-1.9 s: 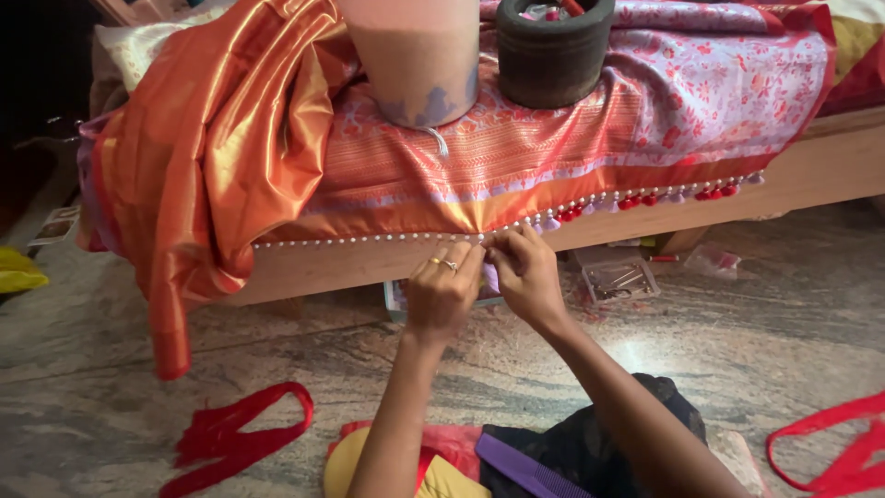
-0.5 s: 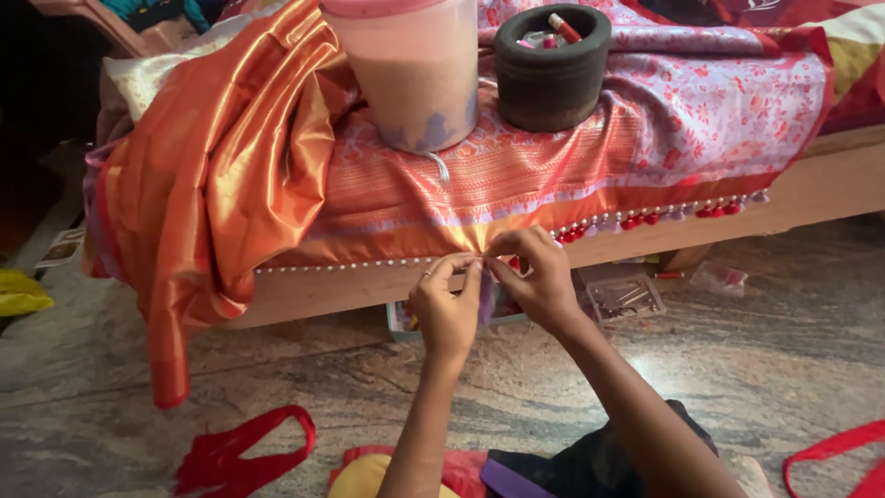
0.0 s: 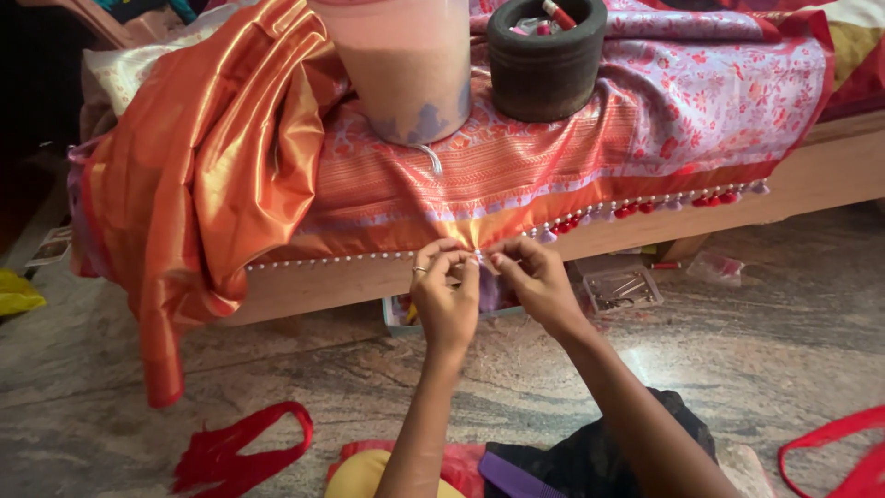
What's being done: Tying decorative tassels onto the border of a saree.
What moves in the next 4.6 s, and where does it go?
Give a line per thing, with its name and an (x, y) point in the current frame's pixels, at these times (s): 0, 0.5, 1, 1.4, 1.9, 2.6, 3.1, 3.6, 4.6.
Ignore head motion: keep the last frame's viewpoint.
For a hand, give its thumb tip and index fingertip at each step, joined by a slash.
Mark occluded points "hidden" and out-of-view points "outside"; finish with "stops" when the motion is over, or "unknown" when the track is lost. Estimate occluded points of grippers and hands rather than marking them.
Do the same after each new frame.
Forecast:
lavender tassel thread bundle: (485, 279) (469, 281) (486, 280) (488, 282) (483, 289) (471, 255) (474, 272) (472, 294) (475, 259)
left hand: (472, 259)/(469, 259) (456, 260)/(456, 259) (470, 263)/(469, 263) (463, 266)/(459, 268) (465, 244)/(478, 274) (481, 270)/(460, 245) (485, 268)/(453, 263) (456, 285)/(454, 287) (463, 274)/(455, 265)
right hand: (496, 259)/(491, 253) (494, 253)/(492, 252) (498, 261)/(496, 261) (498, 258)/(499, 258) (499, 242)/(499, 245) (554, 447)/(561, 445) outside outside (596, 378)/(614, 415)

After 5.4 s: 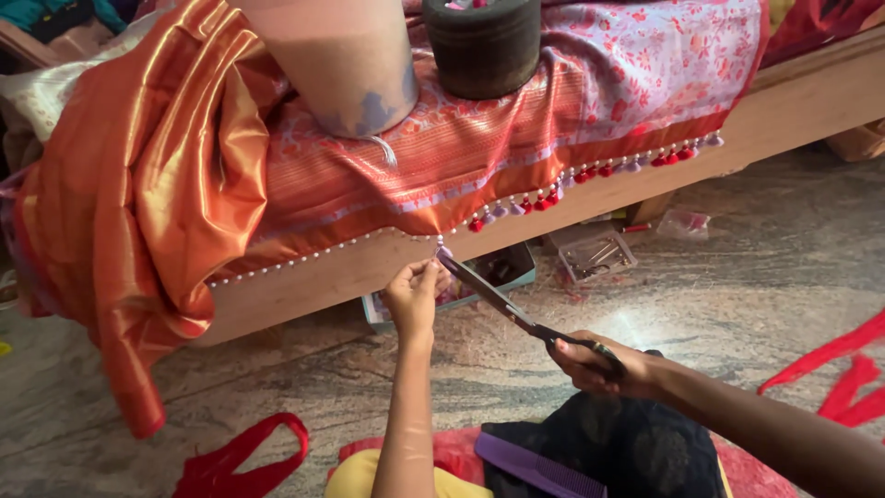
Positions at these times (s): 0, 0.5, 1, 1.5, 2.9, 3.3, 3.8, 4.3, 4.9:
lavender tassel thread bundle: (442, 263) (444, 267) (440, 263) (454, 299) (458, 284) (440, 312) (462, 326) (538, 417) (515, 414)
large black-handled scissors: (528, 324) (526, 317) (537, 319) (564, 285) (522, 274) hidden hidden hidden hidden
left hand: (432, 262)/(435, 263) (438, 265)/(439, 267) (433, 252)/(427, 241) (449, 269)/(460, 270) (455, 272)/(467, 272) (424, 292)/(438, 289) (442, 307)/(453, 301) (427, 284)/(422, 287) (442, 277)/(442, 255)
right hand: (559, 338)/(583, 367) (553, 333)/(577, 358) (563, 341)/(580, 361) (596, 337)/(601, 307) (551, 327)/(577, 288) (616, 447)/(634, 419) (483, 369)/(478, 334) (550, 426)/(554, 435) (539, 431)/(543, 441)

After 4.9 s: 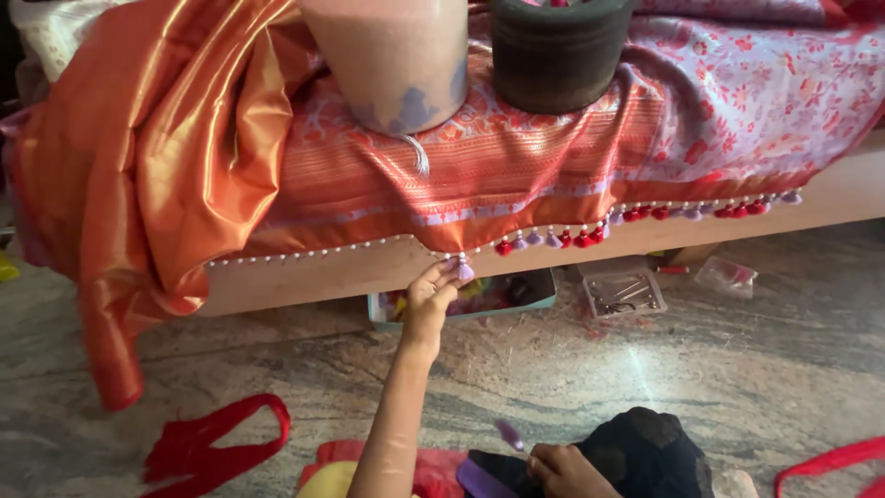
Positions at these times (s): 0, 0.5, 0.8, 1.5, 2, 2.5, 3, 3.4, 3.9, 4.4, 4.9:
lavender tassel thread bundle: (510, 436) (535, 434) (531, 421) (463, 300) (454, 303) (455, 304) (448, 331) (453, 289) (453, 292) (459, 289) (468, 291)
left hand: (461, 283)/(466, 260) (452, 262)/(452, 248) (447, 260)/(453, 258) (453, 285)/(459, 285) (451, 289)/(456, 291) (449, 284)/(456, 288) (450, 284)/(453, 289) (446, 279)/(448, 261) (453, 253)/(468, 259) (462, 248)/(480, 245) (461, 252)/(485, 251)
right hand: (532, 460)/(535, 470) (550, 452)/(546, 450) (544, 425)/(534, 423) (480, 287)/(474, 275) (469, 284)/(463, 275) (464, 282)/(461, 273) (456, 286)/(459, 277) (467, 268)/(464, 260) (448, 240)/(455, 228) (464, 235)/(458, 229) (483, 219)/(477, 215)

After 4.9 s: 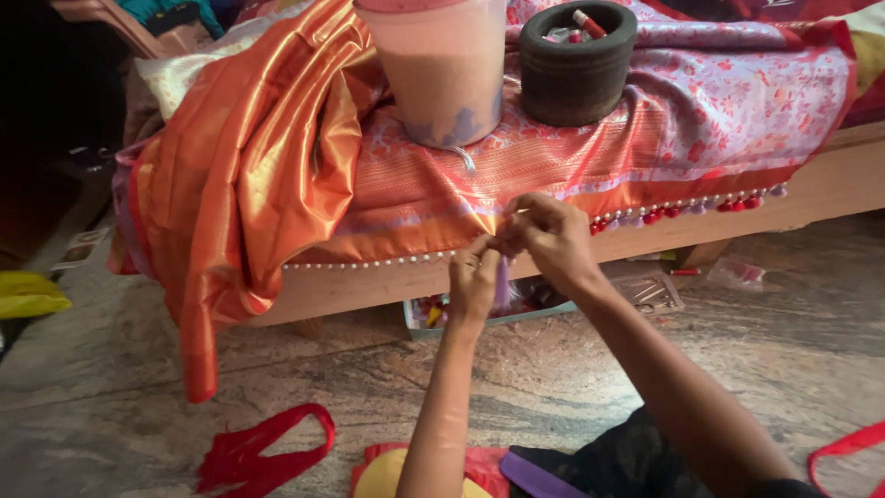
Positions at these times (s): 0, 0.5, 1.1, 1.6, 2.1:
left hand: (492, 250)/(512, 248) (496, 241)/(510, 247) (493, 250)/(507, 260) (496, 263)/(511, 261) (498, 265)/(485, 270)
right hand: (512, 219)/(506, 216) (515, 213)/(507, 210) (513, 207)/(504, 207) (525, 209)/(518, 207) (538, 308)/(529, 311)

